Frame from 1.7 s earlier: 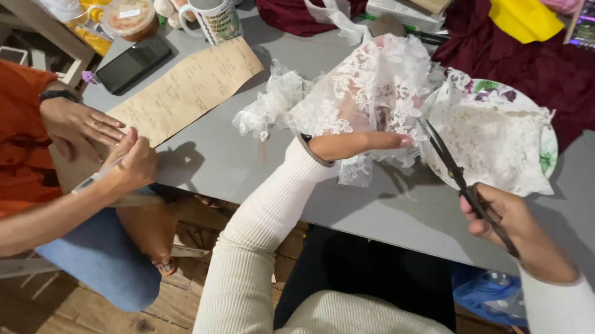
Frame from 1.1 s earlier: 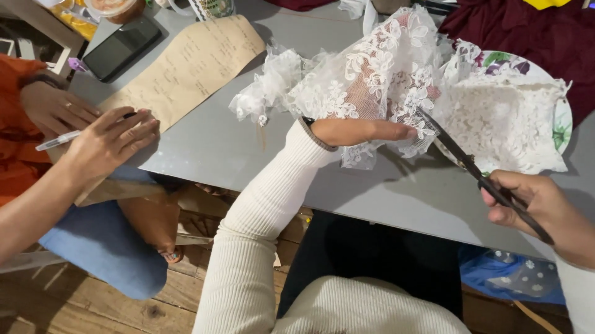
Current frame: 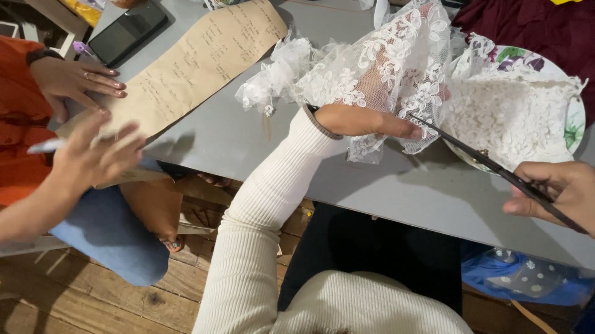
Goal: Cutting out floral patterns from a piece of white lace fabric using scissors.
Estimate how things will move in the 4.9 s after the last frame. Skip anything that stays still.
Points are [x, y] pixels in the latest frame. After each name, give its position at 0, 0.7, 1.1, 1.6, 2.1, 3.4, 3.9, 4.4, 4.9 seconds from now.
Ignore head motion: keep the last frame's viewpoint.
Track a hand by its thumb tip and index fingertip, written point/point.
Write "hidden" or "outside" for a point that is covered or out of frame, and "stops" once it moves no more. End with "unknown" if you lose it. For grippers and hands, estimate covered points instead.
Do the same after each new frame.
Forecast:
large black scissors: [493, 167] [496, 163] [465, 161] [456, 162] [453, 160] [476, 167] [471, 165] [478, 170] [484, 171]
white floral lace fabric: [390, 76] [392, 73] [397, 65] [397, 71] [396, 72] [410, 75] [410, 79] [418, 78] [417, 84]
left hand: [417, 132]/[422, 129] [423, 124]/[429, 125] [450, 102]/outside [426, 130]/[449, 120] [424, 129]/[443, 119] [375, 123]/[436, 127] [396, 121]/[437, 135] [438, 138]/[434, 134] [430, 146]/[430, 143]
right hand: [501, 207]/[524, 205] [497, 207]/[524, 205] [461, 202]/[464, 213] [454, 200]/[448, 208] [448, 200]/[445, 212] [475, 207]/[478, 223] [475, 207]/[474, 217] [479, 213]/[505, 219] [497, 215]/[518, 213]

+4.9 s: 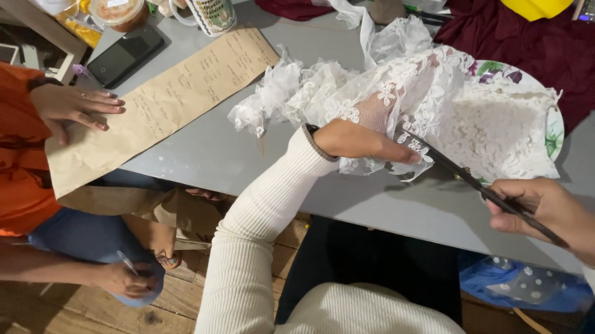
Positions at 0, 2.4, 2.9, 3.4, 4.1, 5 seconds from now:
large black scissors: [470, 180] [470, 179] [463, 178] [464, 176] [468, 176] [455, 168]
white floral lace fabric: [400, 100] [400, 86] [400, 89] [398, 89] [399, 87] [391, 81]
left hand: [413, 159]/[417, 155] [407, 132]/[428, 136] [366, 134]/[420, 144] [372, 133]/[420, 147] [371, 130]/[421, 148] [381, 119]/[428, 121]
right hand: [484, 222]/[505, 220] [478, 216]/[489, 228] [460, 218]/[473, 225] [462, 218]/[479, 222] [467, 218]/[491, 223] [449, 203]/[456, 220]

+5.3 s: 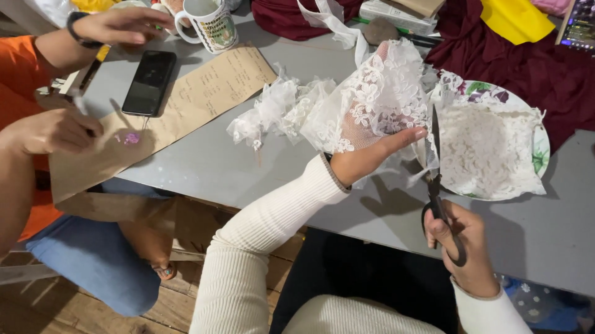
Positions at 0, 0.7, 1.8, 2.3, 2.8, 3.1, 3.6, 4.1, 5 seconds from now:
large black scissors: [434, 184] [434, 183] [435, 179] [438, 177] [445, 181] [434, 184] [429, 182] [431, 182] [494, 170]
white floral lace fabric: [379, 100] [382, 101] [381, 102] [384, 98] [385, 102] [383, 100] [382, 103] [381, 103] [381, 154]
left hand: [377, 110]/[386, 91] [424, 131]/[404, 81] [390, 142]/[411, 116] [403, 131]/[397, 92] [406, 143]/[424, 121] [402, 138]/[415, 118] [401, 148]/[413, 121] [402, 142]/[414, 120] [393, 162]/[441, 113]
right hand: [435, 217]/[431, 237] [426, 217]/[428, 231] [425, 210]/[430, 227] [428, 211]/[433, 224] [433, 213]/[446, 228] [432, 215]/[431, 232] [430, 215]/[422, 229] [428, 215]/[423, 228] [491, 225]/[549, 213]

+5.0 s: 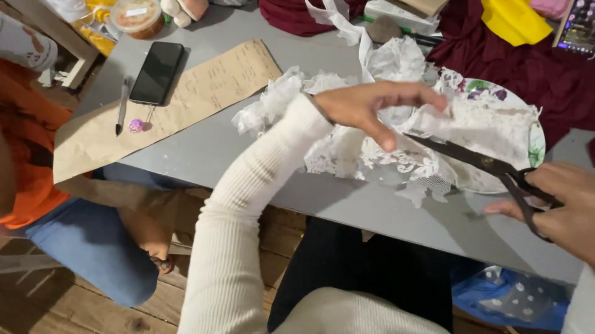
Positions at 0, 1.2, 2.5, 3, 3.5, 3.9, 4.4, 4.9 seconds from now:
large black scissors: [493, 166] [474, 168] [441, 167] [441, 168] [432, 163] [426, 158] [432, 166] [434, 168]
white floral lace fabric: [386, 144] [370, 130] [374, 129] [372, 132] [368, 133] stops
left hand: [397, 151]/[444, 106] [403, 110]/[400, 99] [409, 133]/[411, 91] [406, 137]/[410, 92] [406, 129]/[401, 97] [404, 125]/[400, 99] [409, 124]/[398, 86] [412, 129]/[402, 83]
right hand: [489, 219]/[544, 207] [455, 215]/[495, 210] [417, 205]/[461, 202] [414, 202]/[461, 202] [404, 194]/[443, 206] [399, 190]/[436, 205] [417, 199]/[434, 207] [430, 199]/[444, 214]

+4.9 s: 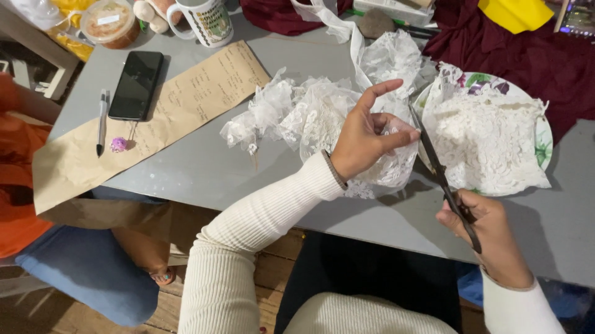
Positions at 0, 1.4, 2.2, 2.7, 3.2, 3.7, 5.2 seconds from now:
large black scissors: [440, 173] [469, 179] [467, 195] [430, 182] [419, 183] [435, 187] [454, 193]
white floral lace fabric: [366, 137] [373, 142] [384, 145] [371, 115] [374, 107] [381, 112] [382, 122]
left hand: [416, 136]/[402, 84] [393, 194]/[385, 170] [418, 117]/[444, 127] [409, 105]/[408, 92] [399, 121]/[401, 105] [377, 150]/[407, 134] [407, 160]/[371, 174]
right hand: [437, 208]/[454, 223] [473, 219]/[477, 233] [470, 235]/[458, 254] [432, 214]/[424, 235] [417, 214]/[413, 236] [437, 220]/[427, 227] [459, 238]/[488, 242]

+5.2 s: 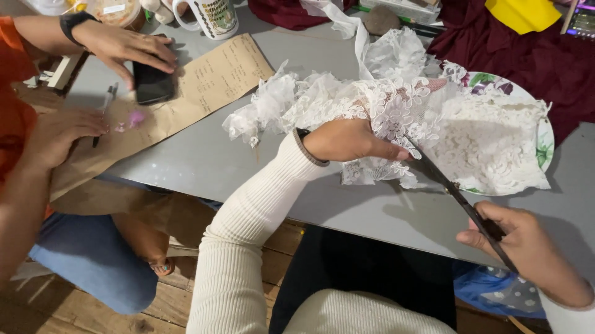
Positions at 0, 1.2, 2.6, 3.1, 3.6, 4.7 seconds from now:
large black scissors: [454, 190] [437, 184] [477, 182] [468, 178] [465, 174] [453, 174]
white floral lace fabric: [383, 116] [380, 113] [370, 152] [377, 141] stops
left hand: [407, 154]/[370, 167] [391, 155]/[417, 140] [396, 171]/[418, 132] [411, 143]/[405, 123] [412, 144]/[411, 128] [416, 139]/[421, 133]
right hand: [457, 235]/[486, 239] [430, 219]/[433, 232] [469, 225]/[523, 229] [452, 213]/[498, 219] [448, 206]/[495, 218] [429, 208]/[473, 215]

